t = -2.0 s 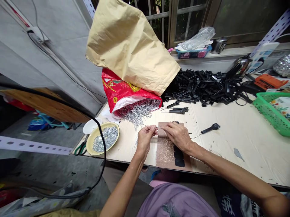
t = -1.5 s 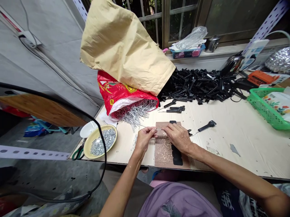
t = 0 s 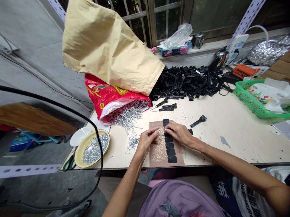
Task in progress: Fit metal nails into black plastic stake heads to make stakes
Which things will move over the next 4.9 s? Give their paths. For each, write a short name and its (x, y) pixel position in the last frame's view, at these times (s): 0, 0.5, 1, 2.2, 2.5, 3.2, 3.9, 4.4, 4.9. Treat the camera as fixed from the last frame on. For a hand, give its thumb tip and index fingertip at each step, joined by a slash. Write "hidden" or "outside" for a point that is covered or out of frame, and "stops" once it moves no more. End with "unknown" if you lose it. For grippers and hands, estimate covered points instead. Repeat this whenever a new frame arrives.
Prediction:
black plastic stake with nail: (180, 131) (185, 137) (183, 120) (214, 123) stops
black plastic stake with nail: (166, 110) (166, 110) (166, 110) (166, 110) (166, 109) (160, 126) (164, 130) (168, 133) (170, 133)
left hand: (158, 132)/(158, 129) (158, 131)/(156, 125) (157, 131)/(155, 125) (148, 135)/(150, 131) (130, 136)/(132, 134) (138, 128)/(138, 130) (141, 130)/(142, 130) (147, 131)/(147, 133) (150, 132)/(150, 133)
right hand: (167, 130)/(166, 131) (175, 139)/(174, 142) (175, 126)/(175, 130) (164, 112)/(165, 112) (157, 112)/(158, 113) (150, 130)/(145, 128) (151, 132)/(148, 130) (155, 133)/(155, 133) (157, 133)/(159, 134)

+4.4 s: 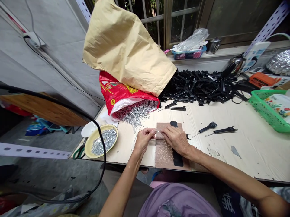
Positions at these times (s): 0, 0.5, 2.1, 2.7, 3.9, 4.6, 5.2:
black plastic stake with nail: (177, 134) (179, 135) (195, 133) (200, 126) (199, 135) (195, 144) (193, 129)
right hand: (163, 133)/(163, 134) (165, 133)/(167, 135) (182, 130)/(181, 131) (183, 127)/(183, 128) (186, 134)/(184, 134) (183, 139)/(180, 140) (184, 134)/(182, 136)

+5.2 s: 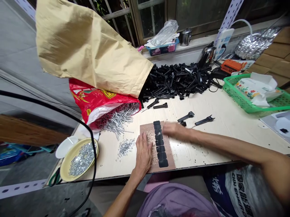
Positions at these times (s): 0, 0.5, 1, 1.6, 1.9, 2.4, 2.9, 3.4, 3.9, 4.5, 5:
black plastic stake with nail: (175, 127) (193, 126) (214, 125) stops
black plastic stake with nail: (153, 104) (153, 104) (153, 107) (156, 131) (153, 134) (157, 135) (159, 134) (166, 134) (176, 132) (178, 128) (178, 127)
left hand: (151, 145)/(146, 133) (149, 145)/(144, 134) (125, 146)/(126, 143) (132, 138)/(133, 139) (130, 137)/(132, 137) (132, 138)/(132, 137) (137, 136)/(139, 134) (141, 133)/(144, 132) (156, 133)/(156, 133) (159, 132)/(160, 129) (157, 135)/(160, 128)
right hand: (165, 135)/(164, 137) (172, 117)/(174, 116) (146, 111)/(145, 111) (145, 132)/(142, 131) (140, 138)/(135, 136) (142, 139)/(139, 137) (145, 136)/(144, 137) (151, 134)/(149, 133) (163, 133)/(161, 133) (165, 129)/(165, 130) (165, 129)/(166, 130)

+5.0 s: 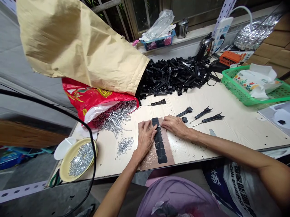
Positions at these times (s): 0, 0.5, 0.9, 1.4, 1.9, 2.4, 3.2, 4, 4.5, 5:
black plastic stake with nail: (176, 123) (177, 126) (177, 127) (177, 127) (160, 123) (168, 119) (179, 126) stops
left hand: (155, 132)/(157, 125) (153, 136)/(156, 128) (153, 136)/(155, 128) (152, 131)/(154, 126) (150, 135)/(152, 131) (144, 135)/(146, 130) (157, 131)/(159, 130) (157, 129)/(158, 130) (156, 129)/(157, 132) (153, 127)/(152, 129)
right hand: (162, 126)/(164, 127) (164, 130)/(164, 130) (164, 130)/(164, 130) (164, 129)/(164, 130) (156, 131)/(155, 135) (158, 128)/(161, 130) (164, 130)/(164, 129) (164, 130)/(165, 131) (163, 130)/(164, 130) (163, 130)/(160, 128)

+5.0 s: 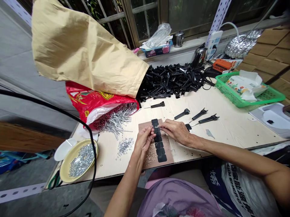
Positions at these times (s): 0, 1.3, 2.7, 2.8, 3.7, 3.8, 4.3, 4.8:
black plastic stake with nail: (178, 127) (177, 128) (176, 126) (176, 126) (177, 127) (176, 127) (171, 128) (170, 129)
left hand: (153, 126)/(153, 128) (155, 126)/(156, 127) (146, 122)/(155, 124) (146, 123)/(153, 124) (148, 132)/(149, 130) (149, 132)/(150, 131) (147, 133)/(149, 134) (146, 131)/(149, 132)

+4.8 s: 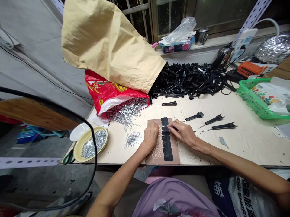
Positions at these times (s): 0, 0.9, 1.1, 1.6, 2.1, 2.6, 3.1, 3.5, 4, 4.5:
black plastic stake with nail: (182, 130) (184, 129) (184, 129) (187, 128) (184, 130) (184, 130) (184, 131) (185, 119) (185, 124) (183, 134)
left hand: (156, 127)/(158, 129) (161, 126)/(160, 126) (162, 126)/(161, 124) (163, 127)/(163, 125) (163, 127)/(163, 126) (164, 127)/(163, 126) (165, 128)/(164, 127) (160, 125)/(159, 120) stops
right hand: (171, 128)/(168, 128) (171, 128)/(167, 126) (171, 128)/(169, 127) (172, 127)/(170, 128) (170, 129)/(169, 128) (170, 128)/(169, 128) (170, 130)/(169, 129) (175, 120)/(174, 121) (173, 125)/(173, 127) (172, 132)/(173, 136)

